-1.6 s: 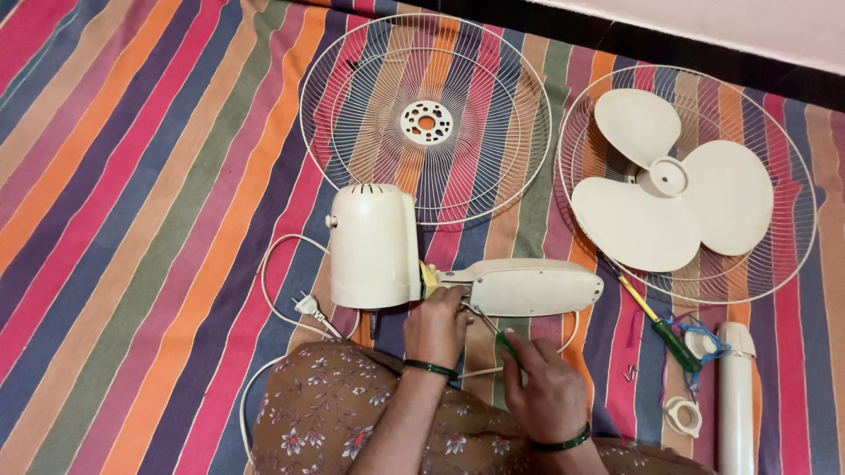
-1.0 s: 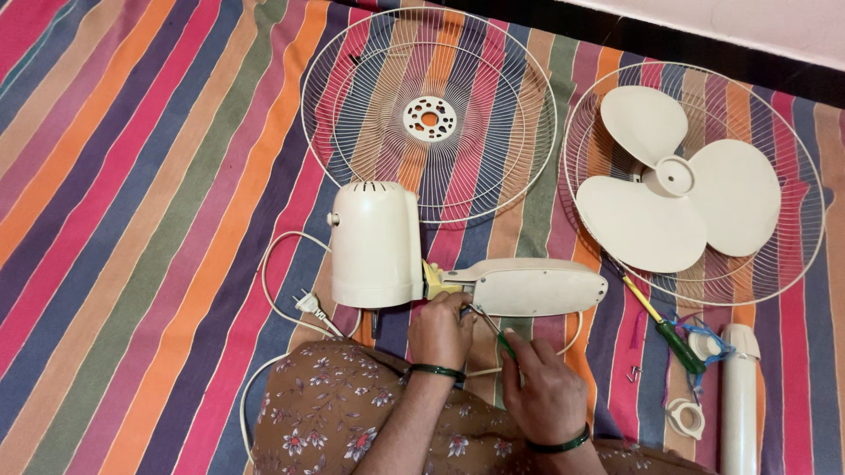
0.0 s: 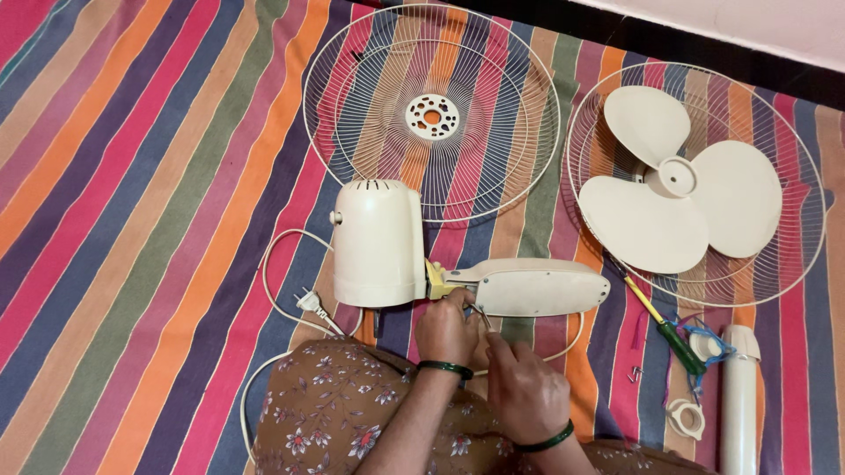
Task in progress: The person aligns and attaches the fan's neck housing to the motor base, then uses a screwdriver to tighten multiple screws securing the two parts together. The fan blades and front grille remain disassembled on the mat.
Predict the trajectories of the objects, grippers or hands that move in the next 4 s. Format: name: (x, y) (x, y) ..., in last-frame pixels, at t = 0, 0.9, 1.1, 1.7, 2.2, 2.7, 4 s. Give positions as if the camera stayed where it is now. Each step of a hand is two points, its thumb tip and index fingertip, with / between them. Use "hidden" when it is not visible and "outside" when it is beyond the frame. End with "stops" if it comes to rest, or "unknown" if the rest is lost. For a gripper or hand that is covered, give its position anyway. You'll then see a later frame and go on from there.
green-handled screwdriver: (491, 331) (494, 328) (508, 332) (511, 333) (632, 295) (616, 309) (521, 326)
left hand: (476, 316)/(471, 302) (477, 312)/(470, 301) (477, 312)/(469, 302) (473, 312)/(467, 301) (551, 301)/(546, 281) (592, 302)/(577, 282) (468, 290)/(482, 268)
right hand: (492, 356)/(492, 333) (500, 347)/(499, 330) (519, 330)/(514, 321) (534, 349)/(520, 331) (611, 312)/(612, 293) (599, 315)/(598, 294) (520, 337)/(519, 314)

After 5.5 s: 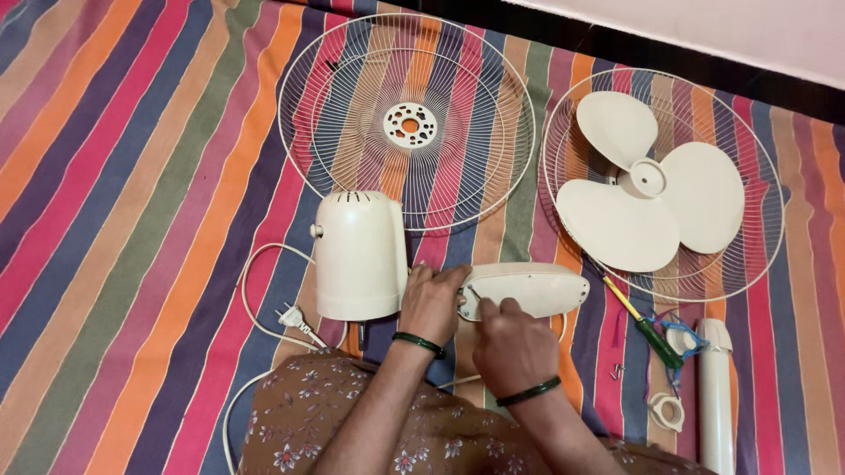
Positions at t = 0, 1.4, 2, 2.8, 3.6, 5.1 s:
green-handled screwdriver: (481, 301) (487, 304) (481, 295) (479, 295) (498, 306) (500, 304)
right hand: (491, 330)/(489, 317) (493, 316)/(488, 298) (493, 324)/(489, 291) (489, 321)/(490, 300) (501, 313)/(492, 300) (503, 313)/(496, 300)

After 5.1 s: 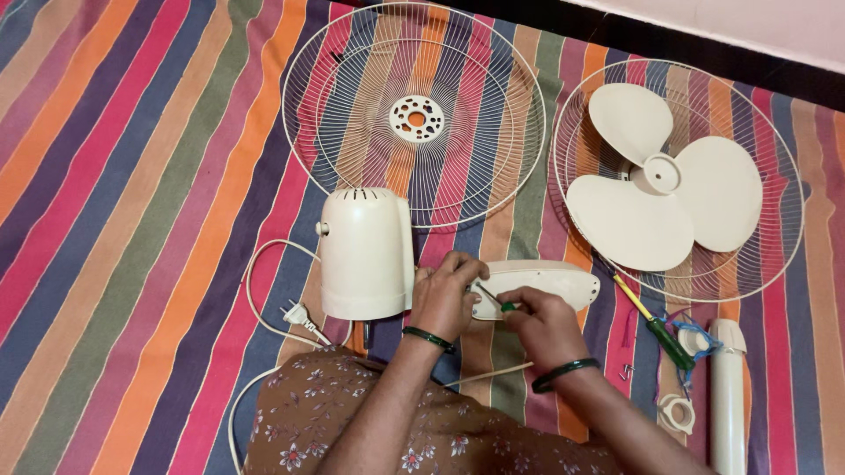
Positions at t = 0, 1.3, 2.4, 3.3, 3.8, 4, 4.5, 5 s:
right hand: (508, 315)/(501, 301) (502, 329)/(501, 320) (507, 308)/(500, 287) (508, 307)/(508, 284) (516, 328)/(508, 311) (507, 327)/(494, 299) (514, 313)/(503, 292) (510, 328)/(495, 302)

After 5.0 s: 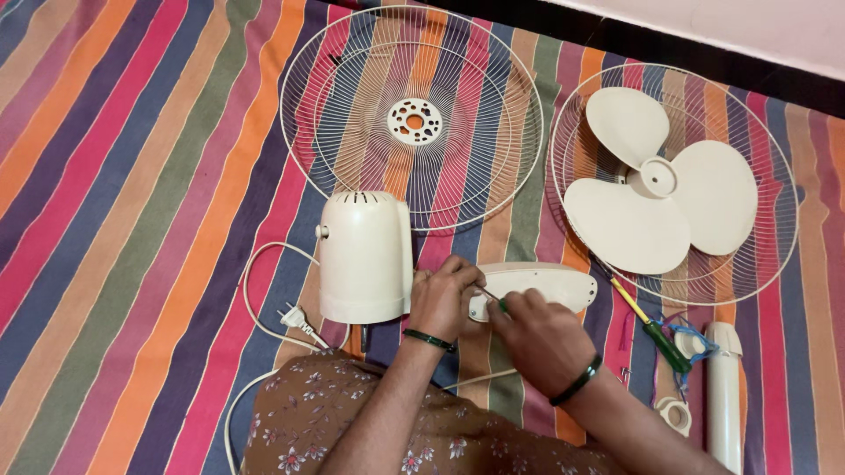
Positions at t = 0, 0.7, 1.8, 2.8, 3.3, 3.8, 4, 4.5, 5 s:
right hand: (510, 332)/(495, 306) (504, 327)/(503, 317) (503, 314)/(501, 292) (508, 321)/(504, 292) (516, 321)/(510, 299) (514, 316)/(511, 288) (519, 304)/(506, 297) (512, 316)/(508, 296) (511, 315)/(501, 304)

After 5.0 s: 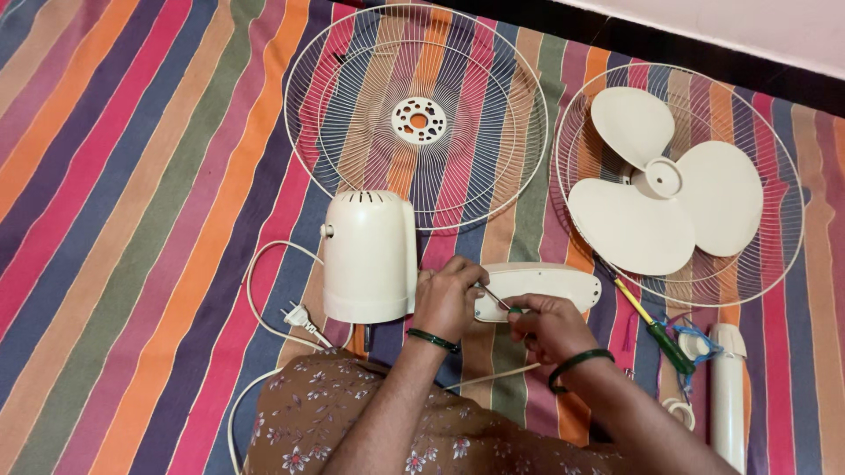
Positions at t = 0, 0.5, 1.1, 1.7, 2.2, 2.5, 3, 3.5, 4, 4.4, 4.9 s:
green-handled screwdriver: (514, 309) (490, 292) (541, 330) (597, 303) (582, 303) (566, 311) (538, 325) (516, 320) (507, 324) (503, 320) (487, 303)
left hand: (481, 292)/(484, 285) (478, 290)/(482, 283) (475, 291)/(480, 289) (477, 295)/(476, 286) (477, 286)/(472, 285) (473, 285)/(469, 285) (491, 299)/(468, 286) (478, 313)/(465, 279) (480, 312)/(466, 276) stops
right hand: (513, 318)/(503, 306) (507, 317)/(499, 287) (546, 342)/(535, 325) (593, 306)/(598, 286) (578, 310)/(575, 293) (564, 322)/(556, 304) (545, 338)/(535, 312) (515, 324)/(516, 307) (507, 329)/(508, 312) (500, 324)/(500, 304) (511, 335)/(512, 321)

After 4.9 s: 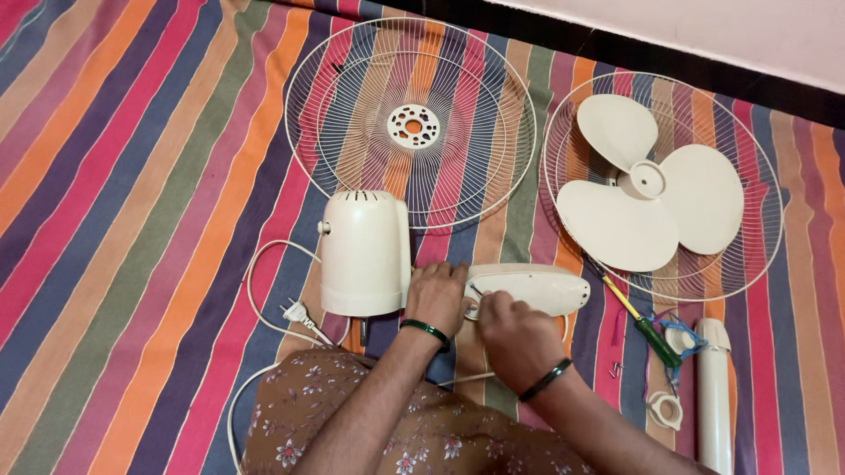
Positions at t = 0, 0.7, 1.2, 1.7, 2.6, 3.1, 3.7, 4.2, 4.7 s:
green-handled screwdriver: (481, 296) (502, 308) (498, 304) (494, 296) (497, 297) (498, 296) (493, 292) (509, 292) (601, 319)
left hand: (473, 305)/(462, 268) (479, 290)/(482, 289) (477, 294)/(482, 287) (477, 291)/(480, 285) (474, 286)/(480, 280) (473, 286)/(479, 281) (476, 289)/(473, 282) (475, 288)/(475, 280) (481, 281)/(473, 279)
right hand: (504, 326)/(505, 313) (513, 326)/(511, 297) (509, 335)/(492, 299) (515, 320)/(498, 294) (499, 318)/(502, 278) (504, 313)/(503, 280) (510, 313)/(492, 292) (525, 314)/(510, 298) (613, 329)/(612, 314)

